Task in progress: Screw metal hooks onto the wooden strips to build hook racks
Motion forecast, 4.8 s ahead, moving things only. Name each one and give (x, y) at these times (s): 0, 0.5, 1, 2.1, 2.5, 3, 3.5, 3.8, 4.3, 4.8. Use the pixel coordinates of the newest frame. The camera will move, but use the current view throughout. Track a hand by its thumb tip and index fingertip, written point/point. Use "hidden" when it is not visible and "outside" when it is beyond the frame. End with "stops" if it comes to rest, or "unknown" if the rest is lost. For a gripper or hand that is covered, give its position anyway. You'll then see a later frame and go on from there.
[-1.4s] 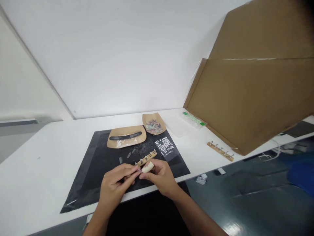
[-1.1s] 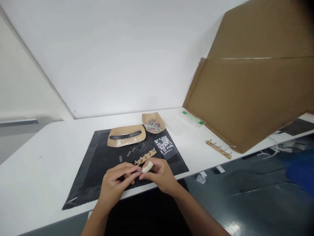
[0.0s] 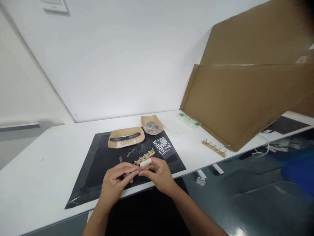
left hand: (136, 172)/(139, 170) (137, 172)/(139, 171) (138, 172)/(139, 169) (137, 173)/(139, 171) (137, 174)/(138, 170) (136, 172)/(138, 170) (137, 172)/(137, 169) (132, 166)/(132, 164) (120, 157)/(119, 156) (116, 157)/(116, 155)

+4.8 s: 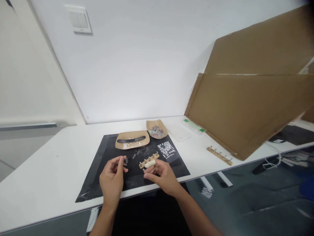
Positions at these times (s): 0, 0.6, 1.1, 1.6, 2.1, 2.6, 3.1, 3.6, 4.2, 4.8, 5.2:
small translucent gray plastic tip: (145, 172) (144, 171) (144, 173) (144, 172) (143, 173) hidden hidden hidden hidden (150, 157) (150, 157)
left hand: (123, 157)/(123, 156) (142, 169)/(143, 172) (143, 171)/(144, 172) (141, 171)/(139, 167) (141, 169)/(141, 168) (137, 165)/(143, 168) (140, 167)/(145, 170) (141, 168)/(146, 170) (141, 168)/(145, 173) stops
right hand: (143, 177)/(146, 169) (143, 175)/(145, 169) (141, 176)/(147, 176) (140, 177)/(145, 171) (140, 179)/(142, 173) (149, 162)/(152, 157) (149, 161)/(152, 157) (149, 162)/(151, 157) stops

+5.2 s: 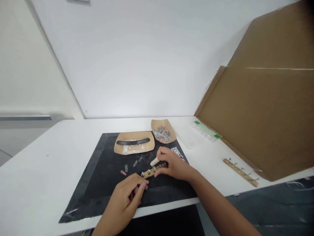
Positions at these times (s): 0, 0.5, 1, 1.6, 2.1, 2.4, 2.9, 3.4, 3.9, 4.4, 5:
left hand: (145, 184)/(148, 190) (145, 185)/(147, 191) (145, 184)/(147, 191) (145, 184)/(148, 190) (145, 184)/(154, 177) (144, 181)/(149, 175) (154, 174)/(158, 169) (156, 171)/(155, 173) (155, 170)/(155, 171) (154, 172)/(156, 172) (152, 168)/(155, 164)
right hand: (153, 178)/(158, 168) (153, 177)/(154, 165) (153, 180)/(156, 167) (154, 181)/(155, 167) (153, 180)/(157, 168) (154, 185)/(158, 168) (159, 170)/(164, 162) (164, 166)/(163, 160) (161, 170)/(163, 165) (160, 174)/(161, 167) (159, 166)/(163, 168)

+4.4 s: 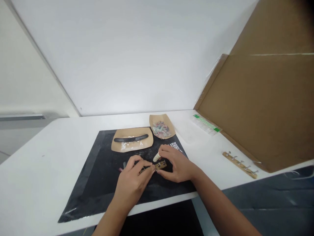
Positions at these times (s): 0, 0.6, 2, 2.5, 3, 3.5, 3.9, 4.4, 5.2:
left hand: (152, 169)/(155, 169) (150, 165)/(153, 160) (127, 158)/(127, 156) (132, 166)/(134, 166) (144, 175)/(143, 163) (144, 174)/(145, 166) stops
right hand: (159, 171)/(159, 163) (157, 163)/(162, 164) (160, 154)/(167, 159) (166, 155)/(165, 157) (156, 167)/(158, 169) (154, 169)/(157, 171) (155, 170)/(155, 171) (157, 170)/(154, 169) (161, 169)/(155, 159)

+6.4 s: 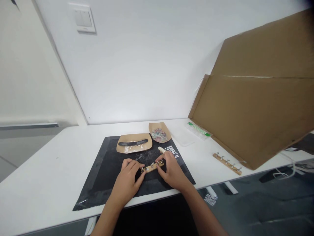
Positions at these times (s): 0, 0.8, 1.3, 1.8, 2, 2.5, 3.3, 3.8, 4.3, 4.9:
right hand: (160, 164)/(158, 161) (160, 167)/(162, 154) (168, 155)/(170, 148) (162, 158)/(164, 163) (163, 158)/(163, 163) (160, 160)/(163, 164) (160, 161)/(163, 165) (160, 161)/(163, 167) (157, 164)/(164, 168) (161, 160)/(164, 167)

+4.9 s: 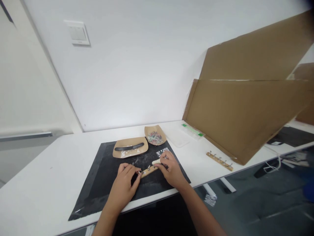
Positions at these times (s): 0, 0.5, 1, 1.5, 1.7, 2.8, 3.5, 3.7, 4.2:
left hand: (140, 174)/(142, 172) (140, 174)/(142, 172) (143, 176)/(141, 168) (143, 177)/(141, 169) (142, 175)/(142, 170) (141, 176)/(146, 175) stops

